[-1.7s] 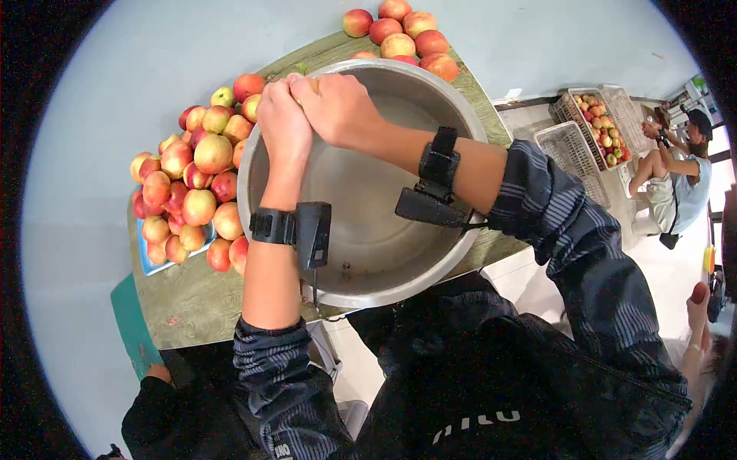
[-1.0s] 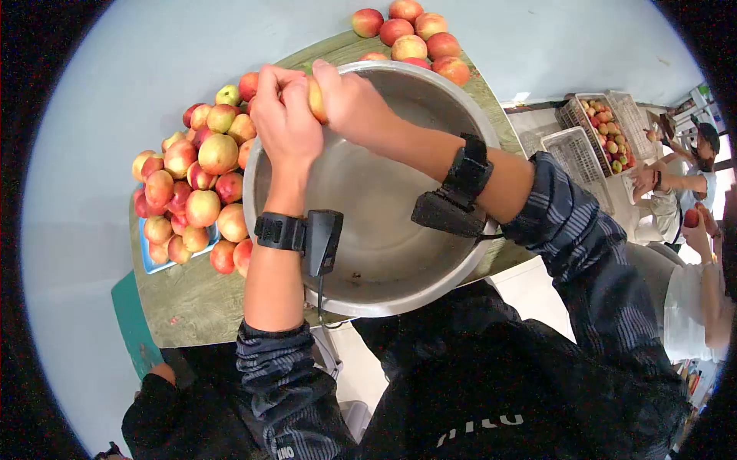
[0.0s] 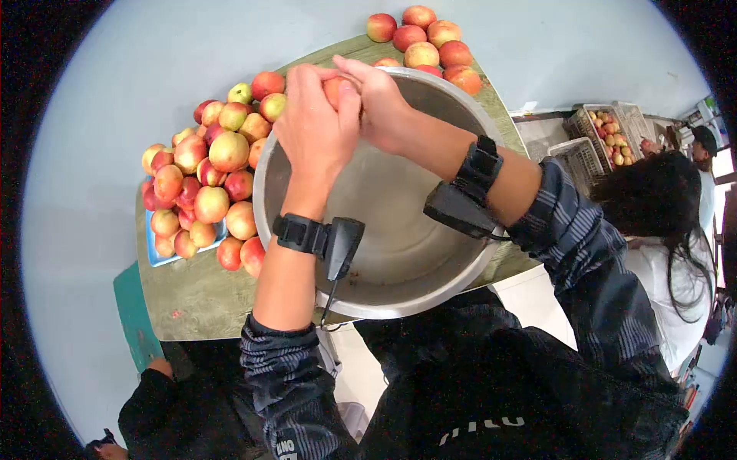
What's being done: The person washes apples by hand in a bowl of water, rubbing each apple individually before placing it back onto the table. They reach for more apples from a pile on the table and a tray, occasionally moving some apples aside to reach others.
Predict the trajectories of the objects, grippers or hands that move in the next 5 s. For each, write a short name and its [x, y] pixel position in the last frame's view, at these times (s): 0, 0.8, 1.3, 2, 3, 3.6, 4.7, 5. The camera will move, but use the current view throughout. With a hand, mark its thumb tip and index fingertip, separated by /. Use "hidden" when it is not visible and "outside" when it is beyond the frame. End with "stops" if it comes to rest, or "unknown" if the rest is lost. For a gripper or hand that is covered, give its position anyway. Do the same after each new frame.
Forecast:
red and yellow apple: [339, 94] [310, 107] [346, 96] [305, 106] [345, 98] [329, 103] [327, 108] [333, 89]
left hand: [350, 82]/[332, 74] [307, 88]/[297, 85] [357, 82]/[340, 80] [301, 86]/[295, 85] [350, 85]/[330, 74] [326, 86]/[320, 91] [323, 81]/[318, 79] [343, 80]/[321, 82]
right hand: [339, 59]/[317, 82] [334, 104]/[353, 115] [342, 65]/[329, 86] [333, 77]/[352, 102] [331, 58]/[319, 88] [328, 96]/[332, 92] [315, 102]/[322, 87] [343, 76]/[330, 101]

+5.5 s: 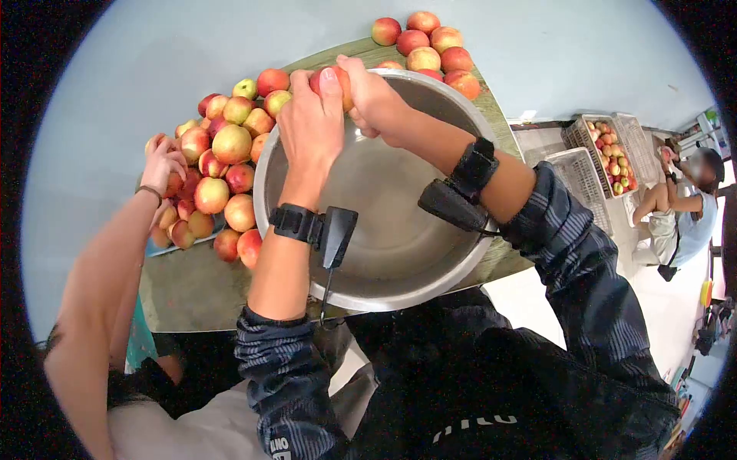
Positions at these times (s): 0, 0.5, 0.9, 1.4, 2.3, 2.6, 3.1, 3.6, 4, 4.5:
red and yellow apple: [332, 89] [326, 87] [327, 90] [326, 90] [332, 96] [335, 88] [334, 85] [306, 93] [347, 97] [341, 101]
left hand: [326, 73]/[318, 81] [298, 76]/[315, 78] [311, 69]/[318, 69] [311, 70]/[311, 73] [317, 73]/[314, 86] [322, 73]/[320, 77] [337, 73]/[324, 77] [299, 75]/[289, 75] [360, 90]/[334, 78] [330, 82]/[326, 89]
right hand: [340, 61]/[333, 79] [314, 89]/[329, 72] [331, 65]/[340, 88] [311, 90]/[329, 79] [333, 75]/[333, 108] [342, 56]/[340, 81] [359, 50]/[336, 92] [335, 165]/[333, 160] [336, 66]/[319, 80] [332, 79]/[337, 80]

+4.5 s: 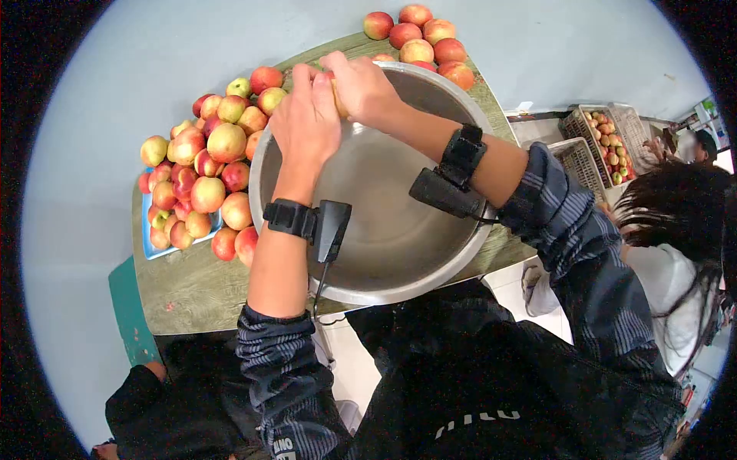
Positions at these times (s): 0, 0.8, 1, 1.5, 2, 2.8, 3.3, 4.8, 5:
red and yellow apple: [333, 93] [324, 86] [324, 87] [315, 83] [301, 95] [335, 102] [325, 98] [320, 93] [334, 73]
left hand: [321, 74]/[318, 82] [321, 65]/[312, 67] [326, 71]/[310, 82] [322, 69]/[311, 73] [300, 74]/[291, 82] [341, 87]/[331, 82] [312, 78]/[317, 77] [282, 63]/[306, 87] [284, 70]/[320, 87]
right hand: [324, 72]/[329, 74] [318, 72]/[316, 69] [323, 76]/[321, 69] [320, 63]/[321, 76] [318, 97]/[330, 99] [325, 70]/[315, 100] [311, 75]/[314, 85] [311, 87]/[312, 95] [331, 64]/[330, 63]

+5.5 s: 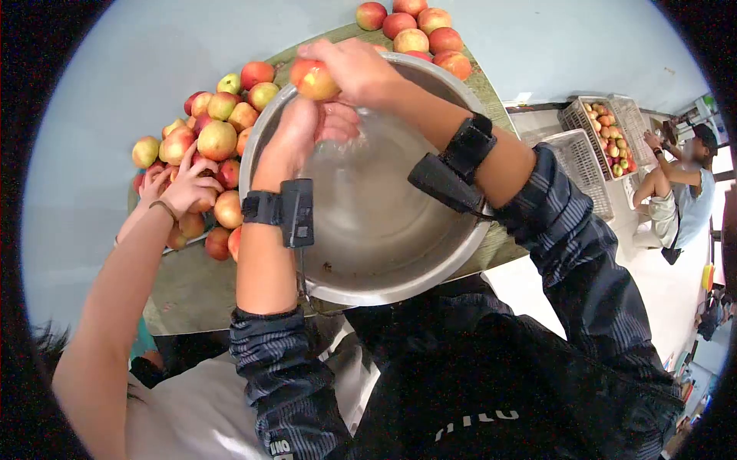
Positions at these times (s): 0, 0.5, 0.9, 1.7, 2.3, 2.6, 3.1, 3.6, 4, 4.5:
red and yellow apple: [314, 77] [295, 97] [288, 100] [307, 86] [317, 81] [284, 86] [283, 89] [313, 79] [312, 82] [335, 80]
left hand: [329, 84]/[353, 108] [263, 58]/[293, 55] [284, 72]/[288, 81] [316, 70]/[308, 72] [319, 67]/[314, 64] [293, 67]/[287, 67] [291, 69]/[288, 70] [324, 68]/[316, 62] [325, 68]/[316, 67] [329, 63]/[328, 55]
right hand: [305, 64]/[298, 58] [297, 103]/[285, 76] [315, 77]/[320, 88] [312, 40]/[283, 77] [318, 30]/[274, 66] [309, 55]/[305, 92] [307, 95]/[301, 117] [308, 34]/[284, 67] [308, 41]/[286, 67] [322, 36]/[328, 60]

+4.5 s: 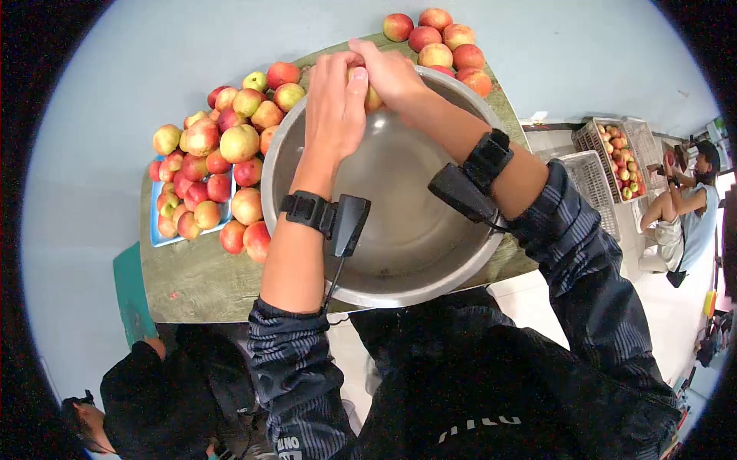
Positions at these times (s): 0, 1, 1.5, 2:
red and yellow apple: [365, 89] [353, 96] [333, 98] [341, 87]
left hand: [361, 72]/[360, 64] [308, 63]/[362, 75] [308, 73]/[326, 75] [327, 65]/[337, 58]
right hand: [355, 45]/[357, 69] [335, 92]/[334, 84] [331, 83]/[339, 73] [339, 62]/[334, 90]

